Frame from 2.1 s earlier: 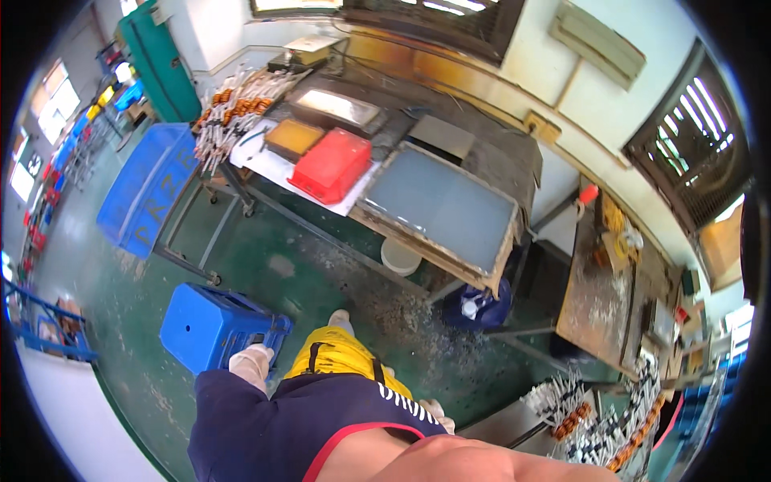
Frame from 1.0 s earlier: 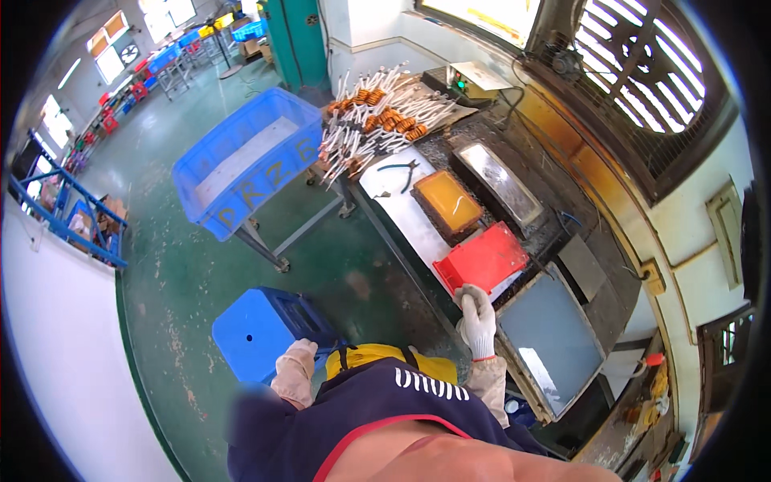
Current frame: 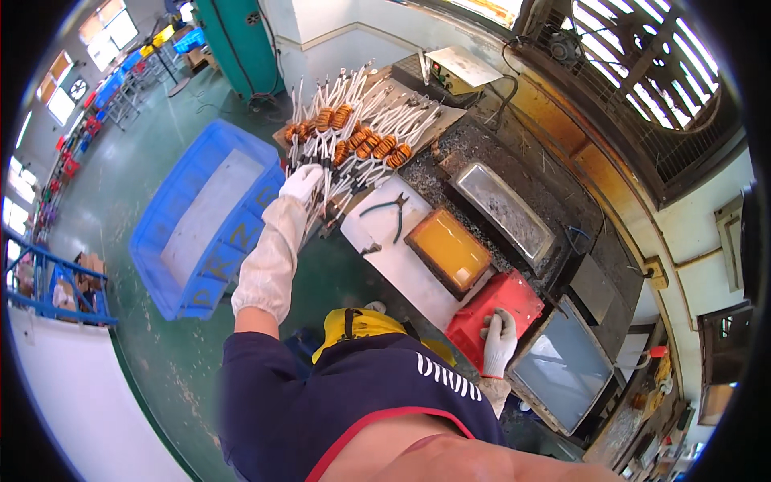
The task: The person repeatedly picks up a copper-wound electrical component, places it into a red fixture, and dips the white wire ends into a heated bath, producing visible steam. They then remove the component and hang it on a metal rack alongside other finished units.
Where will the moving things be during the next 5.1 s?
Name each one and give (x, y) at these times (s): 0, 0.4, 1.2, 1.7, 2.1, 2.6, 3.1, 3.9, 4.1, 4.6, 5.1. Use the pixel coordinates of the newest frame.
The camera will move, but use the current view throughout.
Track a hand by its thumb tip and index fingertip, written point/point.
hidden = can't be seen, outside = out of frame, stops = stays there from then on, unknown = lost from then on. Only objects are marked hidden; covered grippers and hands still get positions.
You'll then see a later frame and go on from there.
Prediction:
copper-wound coil with white wire leads: (323, 119) (323, 119) (313, 106) (299, 105) (375, 110) (511, 324) (510, 347) (522, 331) (524, 325) (512, 330) (525, 328)
left hand: (320, 172)/(318, 170) (335, 130)/(319, 124) (321, 122)/(308, 124) (310, 124)/(300, 120) (375, 146)/(373, 122) (489, 316)/(503, 314) (501, 340)/(516, 340) (515, 238)/(521, 233) (514, 245)/(520, 236) (499, 203)/(508, 204) (520, 217)/(533, 214)
right hand: (497, 318)/(495, 311) (502, 321)/(504, 317) (505, 320)/(509, 318) (505, 320)/(508, 318) (501, 318)/(505, 317) (489, 347)/(528, 344) (485, 334)/(515, 332) (490, 331)/(513, 329) stops

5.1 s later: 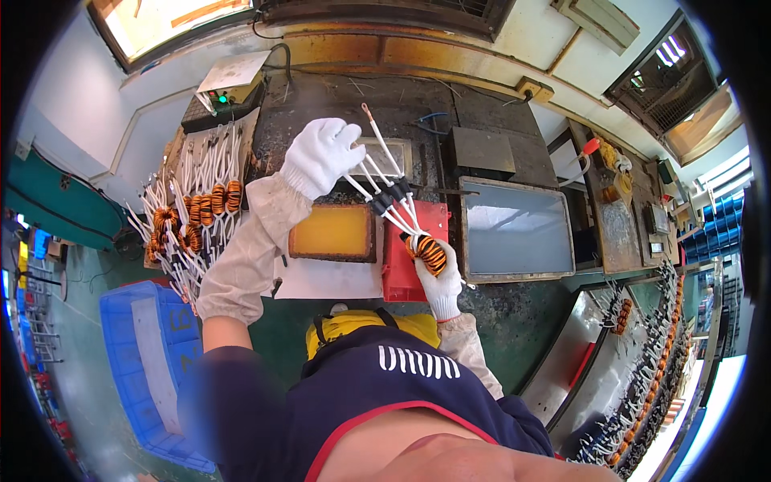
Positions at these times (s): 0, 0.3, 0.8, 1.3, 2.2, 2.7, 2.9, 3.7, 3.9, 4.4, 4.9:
left hand: (351, 162)/(358, 151) (352, 160)/(351, 153) (336, 158)/(343, 138) (338, 176)/(358, 174) (383, 156)/(401, 160) (339, 181)/(355, 185) (338, 205)/(356, 210) (359, 233)/(364, 230) (366, 231)/(370, 232) (374, 224)/(371, 223) (374, 224)/(372, 221)
right hand: (420, 261)/(435, 243) (418, 260)/(433, 242) (420, 262)/(435, 243) (420, 261)/(435, 242) (418, 260)/(436, 241) (414, 256)/(432, 238) (414, 253)/(431, 235) (432, 258)/(428, 230) (432, 259)/(428, 230) (433, 259)/(425, 231) (381, 220)/(386, 206)

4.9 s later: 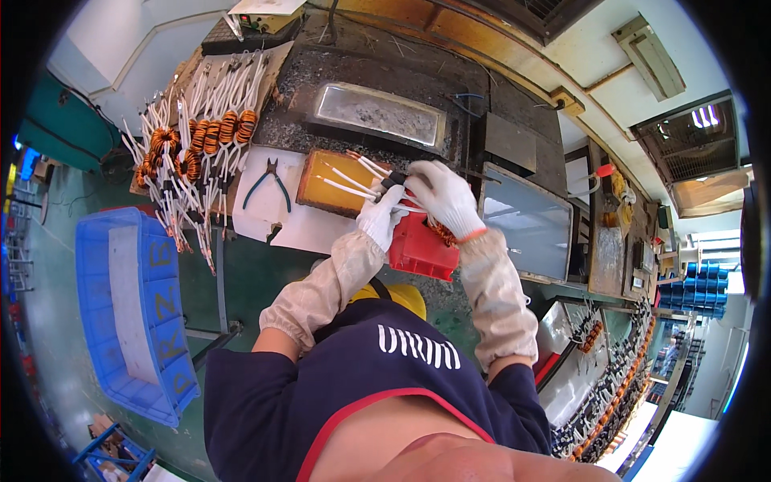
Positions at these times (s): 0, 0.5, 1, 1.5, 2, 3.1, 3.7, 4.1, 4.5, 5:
copper-wound coil with white wire leads: (441, 225) (432, 212) (449, 228) (447, 223) (442, 218) (450, 219) (448, 194) (447, 191) stops
left hand: (398, 187)/(395, 183) (399, 192)/(397, 189) (394, 193)/(395, 190) (387, 199)/(391, 198) (383, 197)/(388, 198) (412, 181)/(412, 180) (425, 154)/(427, 149) (423, 150)/(426, 146) (421, 149)/(422, 148) (419, 150)/(421, 150)
right hand: (411, 185)/(417, 172) (386, 159)/(395, 160) (433, 199)/(438, 179) (451, 238)/(446, 208) (450, 231)/(441, 203) (450, 233)/(455, 205) (449, 207)/(457, 178) (447, 202)/(456, 175) (448, 198)/(454, 172) (449, 195)/(454, 169)

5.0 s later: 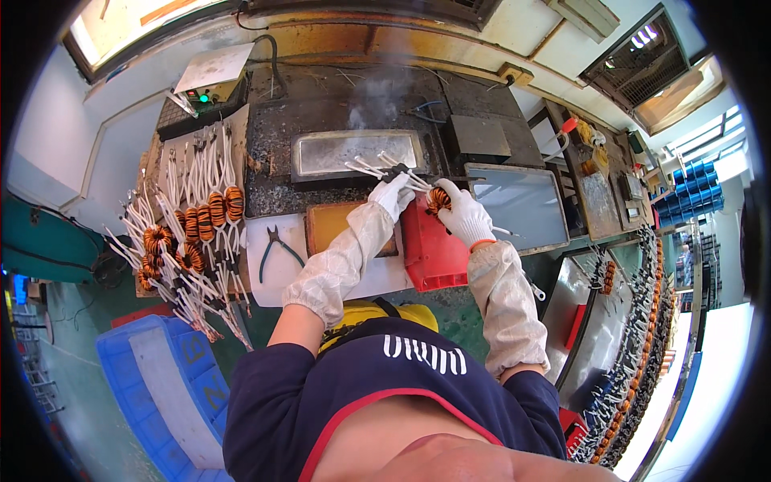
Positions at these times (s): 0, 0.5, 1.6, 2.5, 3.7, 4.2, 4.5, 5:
copper-wound coil with white wire leads: (440, 200) (439, 201) (439, 200) (451, 226) (467, 258) stops
left hand: (403, 174)/(404, 174) (403, 175)/(403, 173) (402, 174)/(405, 174) (422, 192)/(424, 187) (423, 292)/(434, 274) (422, 292)/(433, 275) (422, 292)/(432, 276) (419, 294)/(428, 282)
right hand: (445, 209)/(441, 184) (445, 209)/(441, 184) (444, 209)/(441, 184) (455, 240)/(458, 211) (457, 260)/(485, 255) stops

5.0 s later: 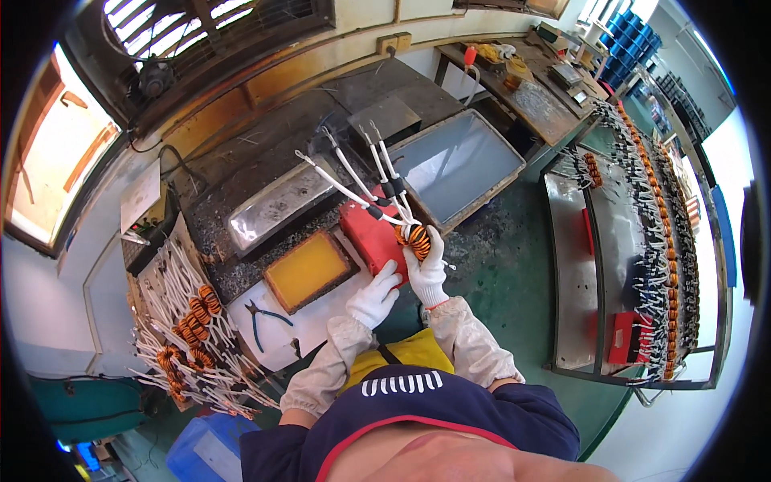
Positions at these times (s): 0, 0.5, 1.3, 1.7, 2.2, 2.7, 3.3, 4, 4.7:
copper-wound coil with white wire leads: (416, 240) (408, 242) (408, 239) (411, 236) (411, 236) (416, 239) (417, 240) (434, 230) (499, 258)
left hand: (396, 294)/(399, 279) (401, 286)/(398, 273) (405, 283)/(399, 274) (405, 289)/(401, 278) (400, 290)/(400, 279) (410, 266)/(413, 245) (411, 247)/(411, 215) (418, 234)/(406, 220) (484, 260)/(492, 261)
right hand: (411, 249)/(433, 227) (404, 262)/(420, 225) (401, 256)/(418, 222) (403, 250)/(423, 221) (405, 250)/(424, 222) (405, 246)/(423, 222) (406, 246)/(424, 221) (429, 242)/(444, 220) (502, 267)/(512, 246)

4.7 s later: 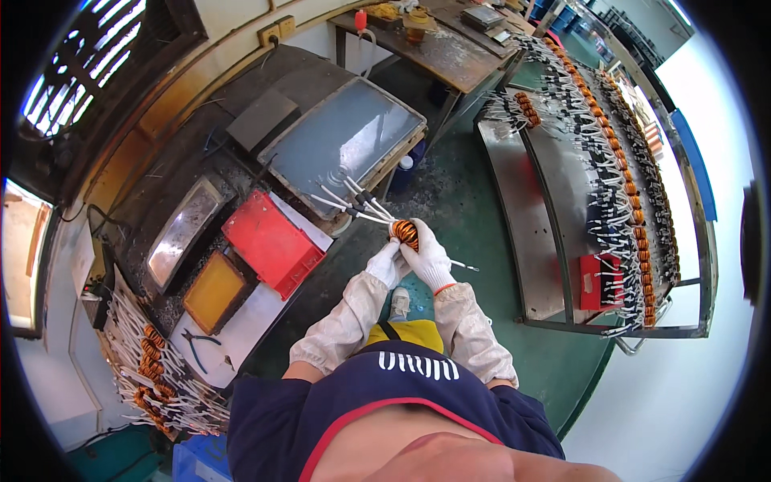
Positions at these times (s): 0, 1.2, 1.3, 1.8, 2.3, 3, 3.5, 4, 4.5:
copper-wound coil with white wire leads: (406, 234) (501, 218) (497, 217) (495, 189) (492, 175) (532, 147) (531, 140) (530, 134) (530, 128)
left hand: (393, 238)/(405, 236) (503, 211)/(516, 202) (500, 209)/(511, 201) (487, 190)/(494, 181) (495, 171)/(494, 164) (533, 145)/(530, 140) (538, 139)/(535, 135) (535, 144)/(530, 142) (526, 149)/(521, 149)
right hand: (405, 245)/(415, 219) (503, 219)/(521, 202) (502, 216)/(521, 197) (520, 196)/(525, 187) (504, 291)/(503, 295) unknown

